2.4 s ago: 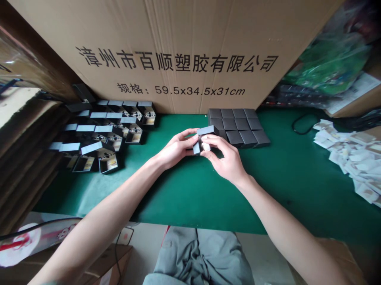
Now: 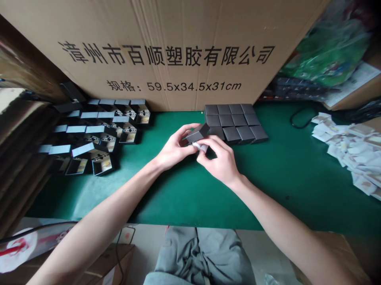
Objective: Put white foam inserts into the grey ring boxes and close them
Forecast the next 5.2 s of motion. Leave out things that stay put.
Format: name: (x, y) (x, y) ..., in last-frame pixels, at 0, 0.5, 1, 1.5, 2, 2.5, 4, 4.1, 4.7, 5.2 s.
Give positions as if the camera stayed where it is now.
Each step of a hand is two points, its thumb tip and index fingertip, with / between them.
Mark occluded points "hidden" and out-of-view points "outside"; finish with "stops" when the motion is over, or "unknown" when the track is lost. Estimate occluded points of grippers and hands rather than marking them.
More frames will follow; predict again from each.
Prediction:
white foam ring insert: (200, 146) (198, 145) (196, 142) (196, 140) (194, 140) (195, 139) (196, 140) stops
left hand: (200, 149)/(201, 127) (196, 148)/(199, 125) (197, 146)/(196, 122) (195, 148)/(199, 126) (190, 146)/(197, 126) (191, 144)/(195, 128) (195, 142)/(197, 129) (195, 142)/(197, 129) (195, 146)/(199, 129) (195, 149)/(199, 130)
right hand: (203, 150)/(196, 146) (201, 148)/(198, 145) (202, 146)/(200, 147) (199, 148)/(198, 144) (204, 146)/(193, 142) (205, 148)/(200, 146) (200, 150)/(198, 151) (200, 151)/(198, 152) (196, 155)/(199, 155) (200, 152)/(196, 150)

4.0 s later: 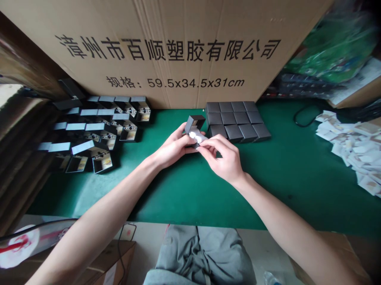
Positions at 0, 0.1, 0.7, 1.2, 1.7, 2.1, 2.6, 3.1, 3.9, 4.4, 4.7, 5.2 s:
grey hinged ring box: (194, 131) (194, 132) (196, 133) (196, 135) (198, 136) (199, 135) (200, 136) (200, 137) (197, 133) (194, 130) stops
left hand: (196, 140)/(198, 127) (197, 140)/(199, 127) (196, 144)/(200, 127) (196, 147)/(201, 128) (200, 148)/(203, 128) (200, 143)/(204, 127) (199, 145)/(204, 131) (197, 146)/(204, 132) (199, 142)/(202, 125) (194, 133)/(196, 121) (202, 147)/(198, 120) (201, 150)/(197, 120)
right hand: (201, 148)/(200, 149) (201, 149)/(199, 150) (198, 153)/(200, 153) (202, 150)/(197, 149) (202, 147)/(199, 145) (205, 146)/(198, 141) (203, 149)/(198, 144) (202, 150)/(197, 146) (203, 147)/(200, 140) (207, 139)/(206, 141) (207, 141)/(205, 144) (207, 142)/(204, 144)

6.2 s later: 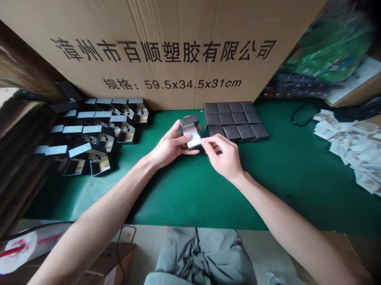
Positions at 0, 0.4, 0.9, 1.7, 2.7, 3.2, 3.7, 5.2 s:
grey hinged ring box: (191, 131) (191, 132) (197, 140) (202, 139) (199, 135) (204, 131) (204, 132) (199, 131)
white foam ring insert: (193, 139) (192, 139) (197, 147) (201, 144) (198, 138) (203, 137) (204, 137) (198, 137)
left hand: (194, 136)/(195, 121) (194, 137)/(195, 121) (199, 144)/(202, 126) (202, 142)/(202, 128) (202, 148)/(203, 135) (189, 124)/(187, 130) (195, 130)/(189, 139) (201, 151)/(200, 128)
right hand: (204, 143)/(202, 146) (203, 144)/(201, 146) (199, 141)/(199, 140) (203, 137)/(202, 137) (200, 142)/(199, 130) (206, 138)/(207, 129) (206, 139)/(206, 129) (200, 146)/(201, 131)

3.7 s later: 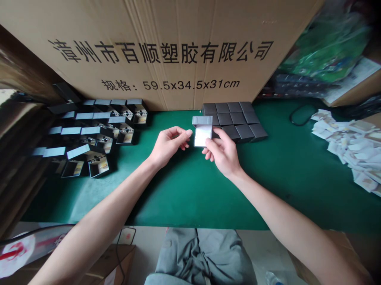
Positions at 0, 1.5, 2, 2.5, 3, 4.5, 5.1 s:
white foam ring insert: (202, 138) (197, 138) (196, 138) (195, 141) stops
left hand: (194, 130)/(188, 140) (200, 151)/(199, 129) (199, 152)/(203, 131) (198, 152)/(203, 138) (201, 151)/(203, 127) stops
right hand: (204, 139)/(205, 130) (199, 147)/(200, 131) stops

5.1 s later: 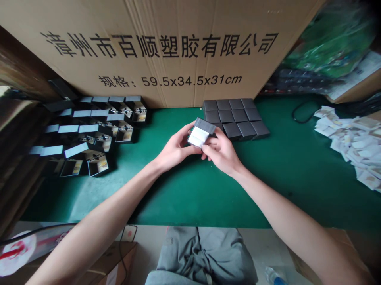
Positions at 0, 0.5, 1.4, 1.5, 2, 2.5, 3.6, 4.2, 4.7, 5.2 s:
grey hinged ring box: (201, 134) (200, 133) (203, 136) (203, 136) (202, 133) (205, 131) (203, 131) (202, 136) (195, 139) (185, 138)
white foam ring insert: (198, 139) (198, 138) (198, 141) (198, 141) (199, 138) (202, 136) (201, 136) (200, 141) (196, 145) (186, 144)
left hand: (202, 151)/(202, 124) (202, 151)/(202, 124) (204, 152)/(202, 121) (204, 152)/(202, 122) (205, 150)/(205, 122) (204, 153)/(205, 122) (202, 138)/(199, 127) (203, 138)/(199, 134) (198, 136)/(197, 133) (192, 131)/(188, 131)
right hand: (200, 147)/(201, 130) (201, 148)/(201, 131) (201, 152)/(201, 132) (202, 152)/(200, 131) (201, 147)/(200, 129) (200, 144)/(197, 133) (197, 142)/(195, 134) (200, 138)/(196, 137) (197, 141)/(198, 127) (245, 120)/(234, 123)

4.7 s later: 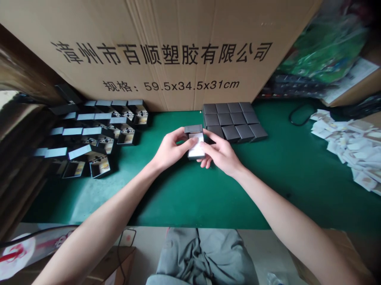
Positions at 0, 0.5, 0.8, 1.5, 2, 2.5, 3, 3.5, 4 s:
grey hinged ring box: (195, 142) (186, 141) (185, 138) (185, 138) (186, 138) (189, 138) (190, 146) (193, 152) (192, 151)
white foam ring insert: (196, 147) (187, 147) (186, 144) (186, 143) (187, 142) (189, 143) (190, 153) (191, 160) (191, 159)
white lid liner pad: hidden hidden hidden (313, 124) (309, 119) (203, 130) (198, 140) (194, 146) (195, 146)
left hand: (198, 139)/(197, 136) (193, 133)/(188, 134) (193, 131)/(190, 131) (193, 131)/(191, 131) (192, 132)/(192, 131) (193, 134)/(192, 131) (185, 147)/(199, 134) (179, 150)/(204, 136) (193, 149)/(201, 133)
right hand: (197, 143)/(198, 130) (243, 123)/(233, 126) (309, 129)/(311, 122) (305, 130)/(314, 126) (302, 126)/(315, 110) (203, 135)/(205, 127) (200, 143)/(202, 136) (197, 148)/(199, 144) (198, 146)/(199, 143)

